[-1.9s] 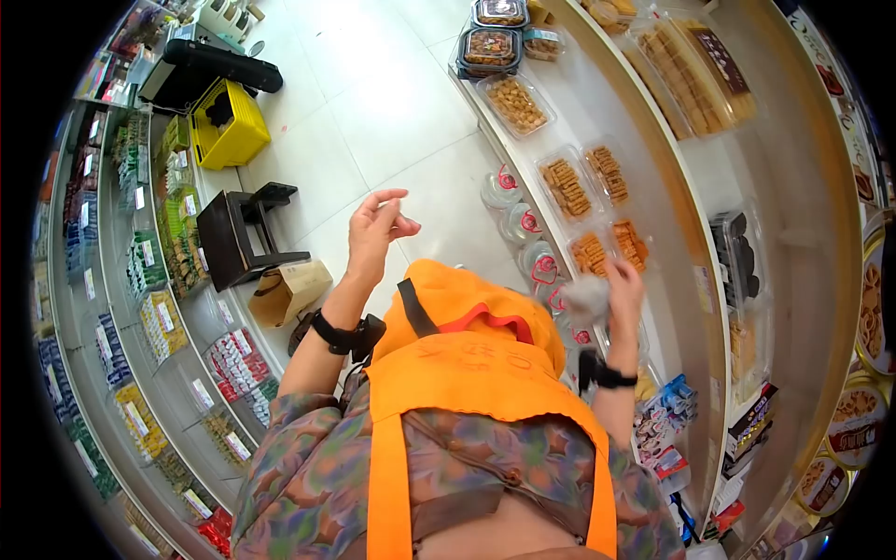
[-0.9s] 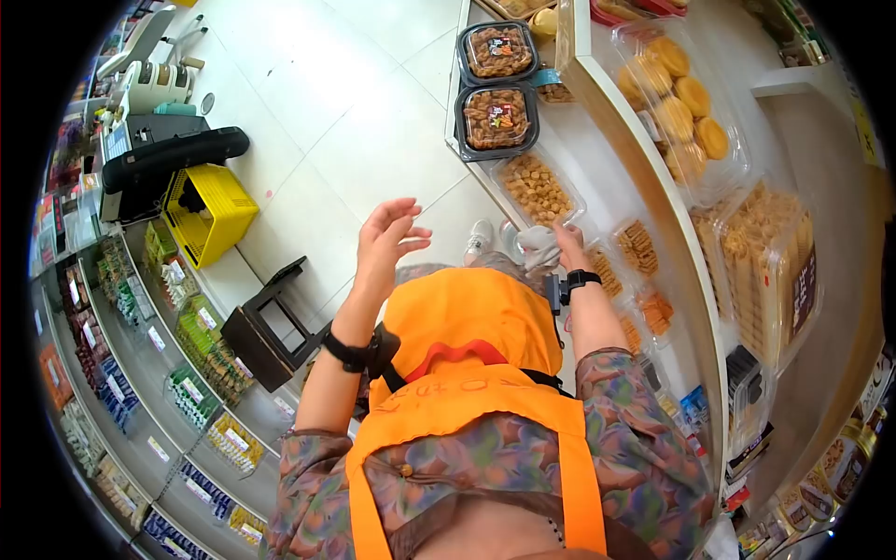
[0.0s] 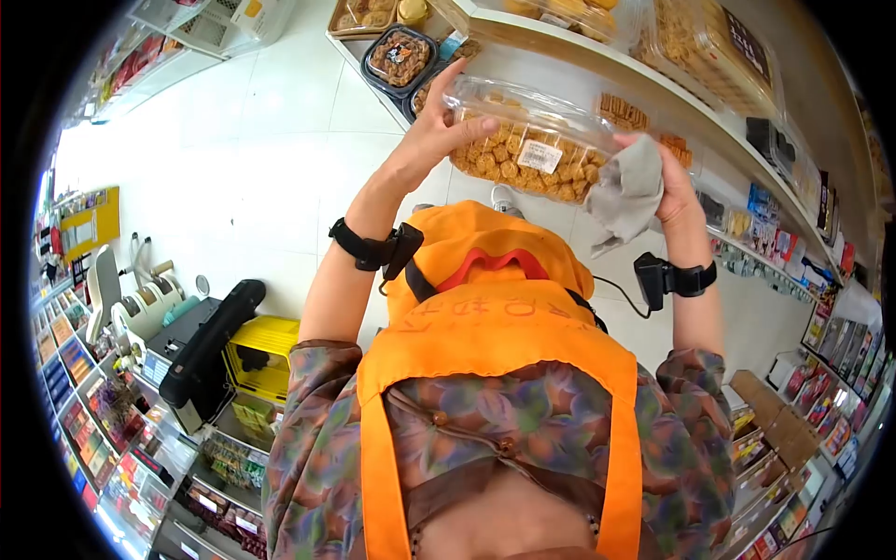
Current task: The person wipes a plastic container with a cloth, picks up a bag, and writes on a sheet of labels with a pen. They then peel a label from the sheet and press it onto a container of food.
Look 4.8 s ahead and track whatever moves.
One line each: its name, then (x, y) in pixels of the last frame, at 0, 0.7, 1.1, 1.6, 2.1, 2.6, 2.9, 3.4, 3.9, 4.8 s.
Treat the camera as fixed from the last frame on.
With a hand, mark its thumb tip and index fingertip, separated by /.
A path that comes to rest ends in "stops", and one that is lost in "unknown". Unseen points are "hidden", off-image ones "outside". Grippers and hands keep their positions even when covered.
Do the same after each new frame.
gray cloth: (626, 192) (631, 195) (634, 197) (628, 221) (600, 197) (561, 159) (566, 186) (519, 121) outside outside
clear container of small golden snacks: (531, 143) (533, 161) (535, 160) (565, 132) (555, 126) (541, 121) (524, 135) stops
left hand: (498, 124)/(463, 67) (496, 130)/(469, 93) (499, 134)/(466, 84) (524, 196)/(477, 64) (491, 169)/(463, 89) (402, 211)/(367, 186) (410, 203)/(378, 183) (330, 102)/(324, 88) (204, 158)/(208, 149) outside
right hand: (634, 135)/(613, 138) (649, 142)/(629, 143) (650, 144)/(629, 139) (647, 168)/(654, 120) (617, 161)/(619, 129) (569, 133)/(576, 116) (565, 162)/(570, 155) (502, 68)/(496, 57) outside outside

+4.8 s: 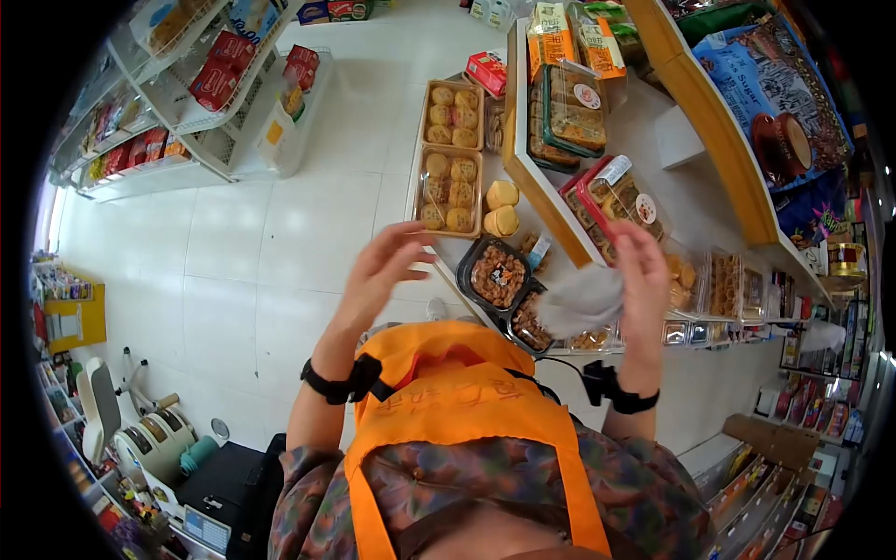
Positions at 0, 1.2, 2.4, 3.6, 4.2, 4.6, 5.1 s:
gray cloth: (580, 301) (299, 118) (81, 287) hidden hidden hidden hidden
red-rimmed pastry box: (623, 202) (596, 171) hidden hidden hidden hidden hidden
left hand: (418, 249)/(426, 226) (273, 118)/(286, 127) (73, 306)/(77, 301) unknown
right hand: (622, 238)/(619, 222) (460, 127)/(465, 123) (80, 265)/(83, 264) unknown

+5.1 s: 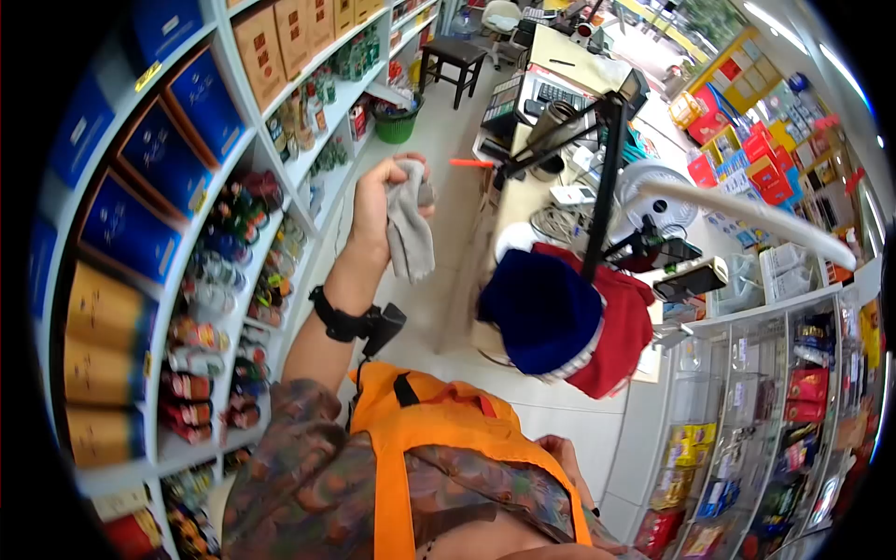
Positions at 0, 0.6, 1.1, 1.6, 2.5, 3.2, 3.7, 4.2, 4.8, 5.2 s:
gray cloth: (409, 220) (323, 132) (374, 58) (429, 35) hidden (498, 50) (458, 182) (459, 214) (457, 222) (453, 196)
black pen: (561, 62) (561, 62) (561, 62) (561, 62) (567, 67) (500, 60) (445, 247) (442, 263) (437, 282) (400, 272)
white plastic bag with blue print: hidden hidden hidden hidden hidden hidden hidden hidden (461, 258) (442, 244)
left hand: (397, 169)/(414, 152) (327, 103)/(341, 98) (384, 36)/(398, 34) (454, 21)/(454, 26) (562, 70)/(559, 69) (491, 50)/(494, 51) (474, 194)/(483, 207) (485, 240)/(490, 244) (503, 232)/(496, 239) (489, 218)/(473, 224)
right hand: (529, 446)/(531, 448) (400, 319)/(405, 321) (423, 182)/(424, 185) (428, 117)/(425, 121) (494, 62)/(491, 68) (493, 58)/(501, 68) (464, 242)/(461, 252) (503, 288)/(501, 292) (458, 274)/(462, 279) (419, 258)/(427, 270)

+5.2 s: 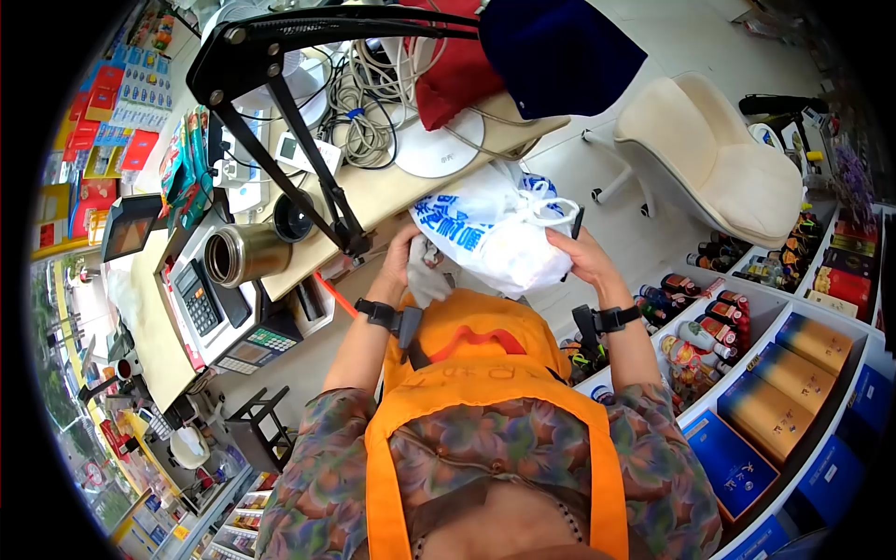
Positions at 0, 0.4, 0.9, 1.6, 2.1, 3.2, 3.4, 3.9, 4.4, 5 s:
gray cloth: (426, 276) (502, 273) (656, 184) (733, 69) (708, 15) outside outside hidden hidden hidden
black pen: (574, 235) (686, 291) (792, 211) (789, 82) (794, 32) hidden hidden hidden hidden hidden
white plastic bag with blue print: (497, 231) (597, 241) (730, 163) (754, 40) (746, 1) hidden hidden hidden hidden hidden
left hand: (414, 219)/(433, 229) (535, 218)/(548, 219) (686, 136)/(685, 137) (738, 31)/(731, 28) outside outside unknown
right hand: (548, 231)/(535, 219) (651, 293)/(642, 278) (779, 198)/(781, 186) (797, 84)/(798, 78) (787, 18)/(781, 11) unknown

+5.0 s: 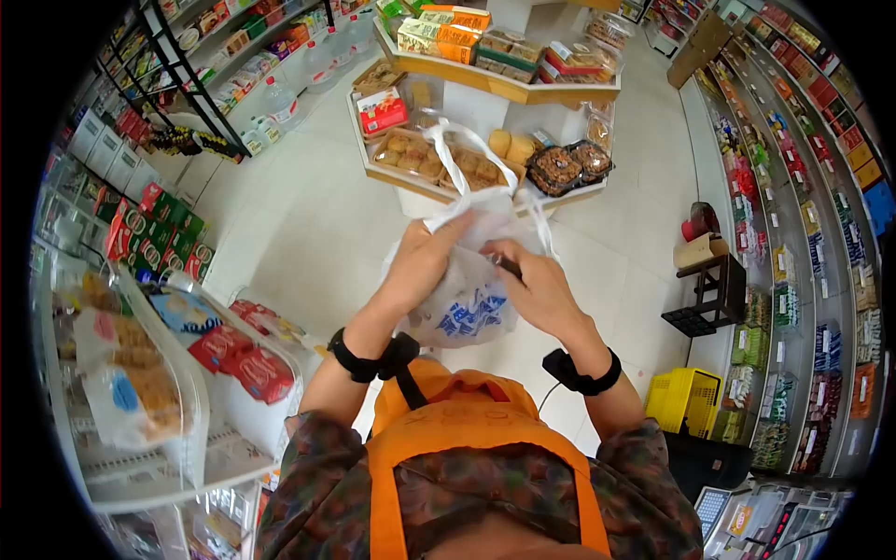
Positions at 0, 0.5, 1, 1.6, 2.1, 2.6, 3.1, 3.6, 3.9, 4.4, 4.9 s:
gray cloth: hidden hidden hidden (480, 68) (479, 63) (478, 69) (433, 84) (396, 99) (375, 83) (472, 61) (486, 56)
black pen: (507, 265) (512, 175) (514, 135) (502, 128) (493, 123) (494, 117) (509, 101) (526, 62) (533, 52) (531, 58) (576, 48)
white plastic bag with blue print: (466, 273) (477, 184) (496, 164) (490, 150) (481, 149) (486, 144) (477, 139) (433, 132) (425, 131) (418, 131) (418, 131)
sheets of price labels: hidden hidden hidden hidden hidden hidden (489, 101) (493, 49) (506, 46) (510, 38) (521, 39)
left hand: (463, 212)/(478, 220) (494, 100)/(499, 99) (505, 62)/(509, 66) (488, 53)/(490, 56) (487, 49)/(492, 51) (482, 52)/(487, 56) (465, 50)/(469, 59) (422, 70)/(424, 76) (413, 70)/(409, 66) (489, 43)/(494, 53) (510, 40)/(513, 45)
right hand: (500, 272)/(490, 251) (490, 172)/(490, 158) (513, 134)/(518, 135) (501, 121)/(507, 126) (490, 122)/(493, 121) (497, 119)/(495, 115) (500, 102)/(501, 101) (508, 61)/(509, 64) (527, 44)/(529, 48) (533, 49)/(533, 50) (552, 51)/(562, 50)

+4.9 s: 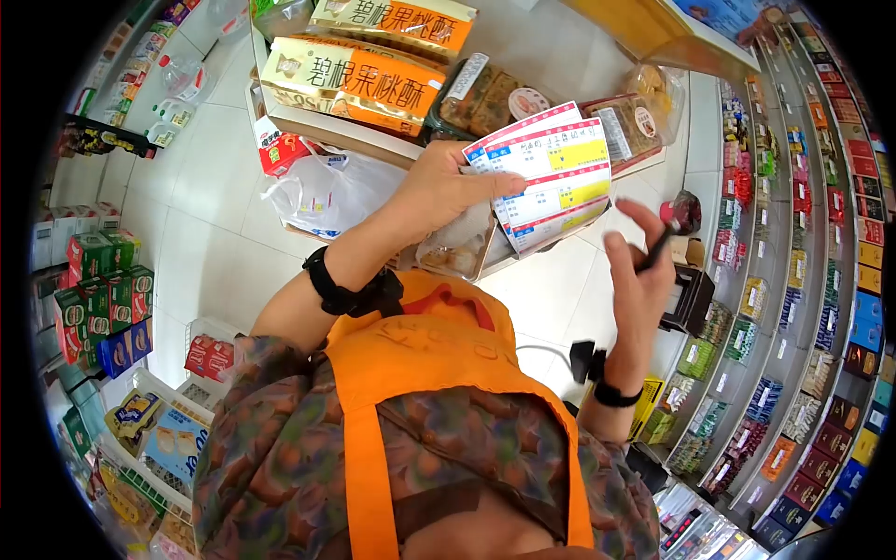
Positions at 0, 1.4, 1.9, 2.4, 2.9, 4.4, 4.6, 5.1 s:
gray cloth: (455, 235) (522, 279) (556, 221) (539, 292) (510, 277) (563, 309) (573, 254) (517, 214)
black pen: (654, 251) (682, 232) (689, 249) (677, 224) (648, 237) (746, 176) (724, 154) (632, 104)
sheets of price labels: (546, 178) (619, 215) (614, 224) (607, 212) (584, 234) (603, 246) (614, 214) (554, 157)
black pen cap: hidden hidden hidden hidden hidden (596, 229) (598, 186) (534, 122)
left hand: (522, 186)/(522, 178) (576, 248)/(576, 247) (587, 222)/(568, 225) (597, 242)/(600, 228) (562, 222)/(564, 226) (598, 252)/(578, 254) (598, 208)/(582, 202) (536, 137)/(530, 155)
right hand: (606, 235)/(625, 214) (640, 219)/(639, 203) (666, 229)/(655, 214) (655, 199)/(644, 187) (626, 221)/(614, 205) (775, 173)/(753, 163) (742, 143)/(710, 131) (602, 61)/(601, 53)

